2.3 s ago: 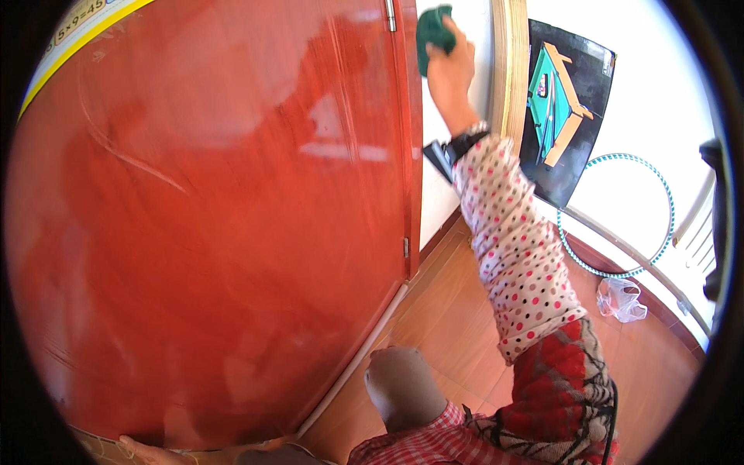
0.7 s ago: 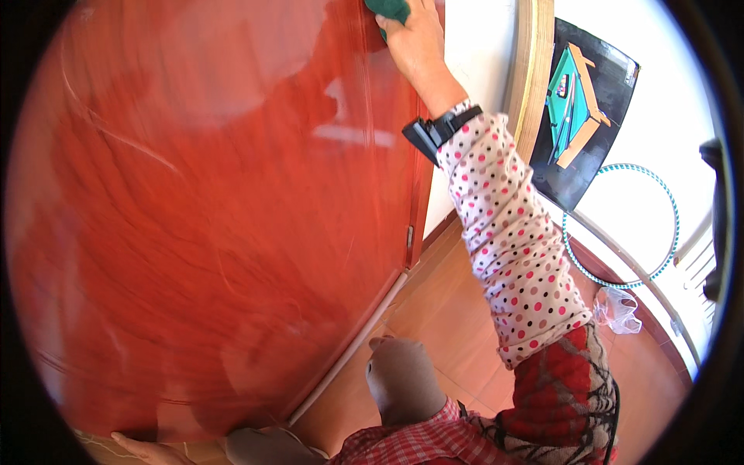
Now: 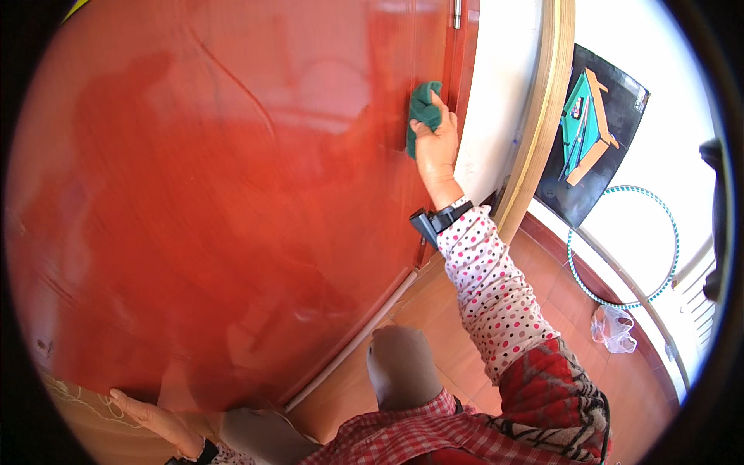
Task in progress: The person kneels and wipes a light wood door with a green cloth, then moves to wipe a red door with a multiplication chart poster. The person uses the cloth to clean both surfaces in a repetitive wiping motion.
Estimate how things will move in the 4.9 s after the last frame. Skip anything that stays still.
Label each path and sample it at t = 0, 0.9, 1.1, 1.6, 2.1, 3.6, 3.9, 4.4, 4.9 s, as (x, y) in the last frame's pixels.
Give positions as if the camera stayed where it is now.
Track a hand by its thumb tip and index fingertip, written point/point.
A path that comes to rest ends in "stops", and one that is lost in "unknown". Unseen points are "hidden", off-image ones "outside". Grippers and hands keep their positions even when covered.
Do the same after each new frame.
green cloth: (423, 114) (252, 133) (161, 160) (211, 129) (259, 90) (220, 229) (386, 122) (455, 125) (390, 103)
left hand: (111, 390)/(109, 387) (111, 348)/(113, 319) (111, 340)/(119, 311) (110, 360)/(112, 321) (119, 360)/(124, 330) (119, 376)/(119, 354) (114, 377)/(109, 354) (120, 371)/(109, 359) (73, 224)/(101, 209)
right hand: (414, 123)/(430, 94) (253, 170)/(236, 100) (184, 202)/(139, 130) (239, 151)/(202, 105) (243, 92)/(259, 45) (241, 240)/(206, 210) (386, 132)/(391, 95) (452, 121)/(458, 109) (381, 95)/(398, 75)

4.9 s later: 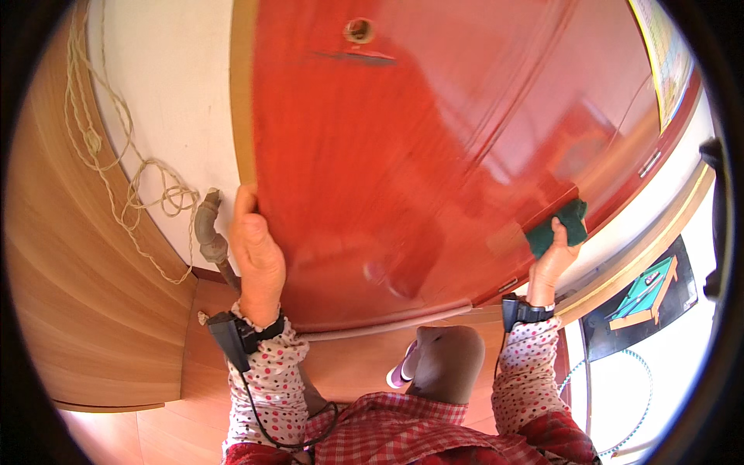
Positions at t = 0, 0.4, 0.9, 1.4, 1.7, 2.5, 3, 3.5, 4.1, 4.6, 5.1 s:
green cloth: (557, 228) (480, 163) (311, 233) (452, 233) (535, 228) (581, 230) (579, 219) (551, 207) (426, 209) (505, 208) (585, 212)
left hand: (250, 213)/(272, 182) (235, 208)/(299, 183) (237, 226)/(273, 204) (214, 238)/(239, 212) (225, 249)/(218, 228) unknown
right hand: (557, 220)/(574, 209) (456, 181)/(485, 134) (316, 249)/(301, 215) (442, 237)/(462, 219) (532, 235)/(549, 217) (581, 232)/(594, 225) (576, 214)/(589, 208) (544, 204)/(565, 193) (412, 219)/(430, 189) (500, 215)/(513, 198) (582, 217)/(597, 205)

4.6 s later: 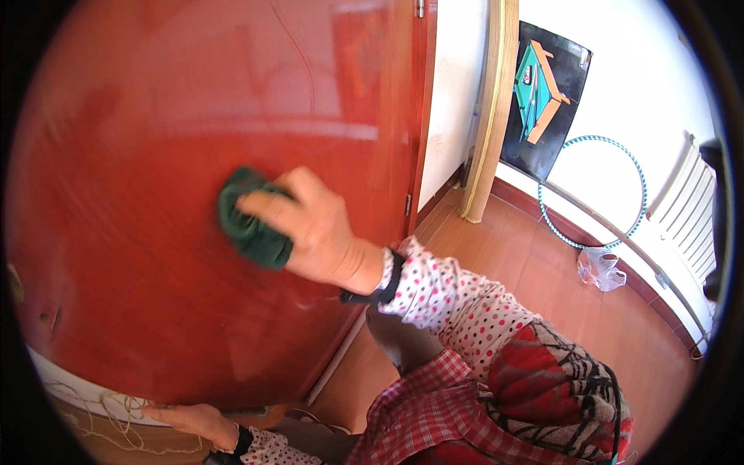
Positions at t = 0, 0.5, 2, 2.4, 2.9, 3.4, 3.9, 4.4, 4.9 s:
green cloth: (256, 217) (392, 100) (230, 82) (169, 223) (228, 226) (242, 305) (276, 329) (208, 345) (157, 305)
left hand: (143, 412)/(143, 386) (160, 403)/(149, 394) (105, 153)/(145, 133) (95, 221)/(143, 175) (155, 318)/(169, 287) (254, 327)/(224, 318) (253, 330)/(239, 319) (213, 343)/(197, 336) (168, 302)/(143, 300)
right hand: (265, 225)/(245, 203) (394, 108)/(396, 82) (221, 108)/(220, 58) (187, 238)/(157, 207) (231, 203)/(217, 210) (261, 293)/(244, 275) (280, 320)/(272, 312) (263, 307)/(255, 296) (257, 287)/(254, 280)

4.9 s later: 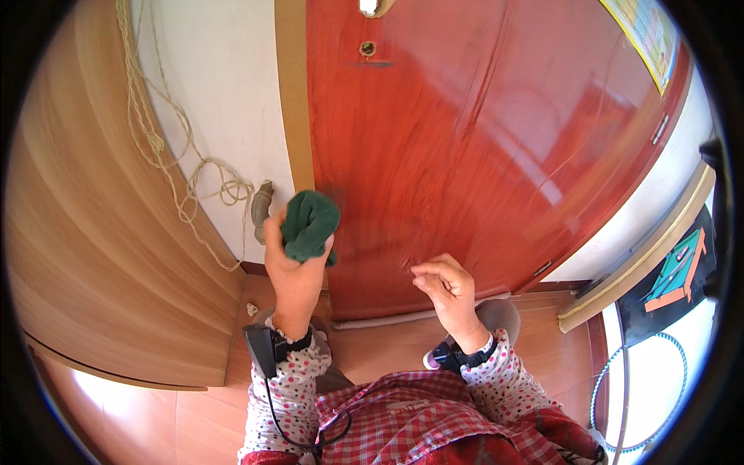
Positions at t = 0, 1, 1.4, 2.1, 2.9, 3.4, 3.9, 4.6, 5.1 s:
green cloth: (310, 227) (277, 211) (253, 143) hidden (284, 249) (296, 276) (242, 192) (346, 330) (372, 335)
left hand: (326, 233)/(297, 210) (292, 217)/(283, 196) (272, 138)/(247, 105) unknown
right hand: (413, 278)/(413, 270) (428, 320)/(426, 313) (420, 324)/(419, 317) (410, 330)/(409, 322) (408, 345)/(408, 338) (401, 345)/(403, 339) (398, 343)/(399, 336) (381, 335)/(370, 310) (383, 332)/(378, 317)

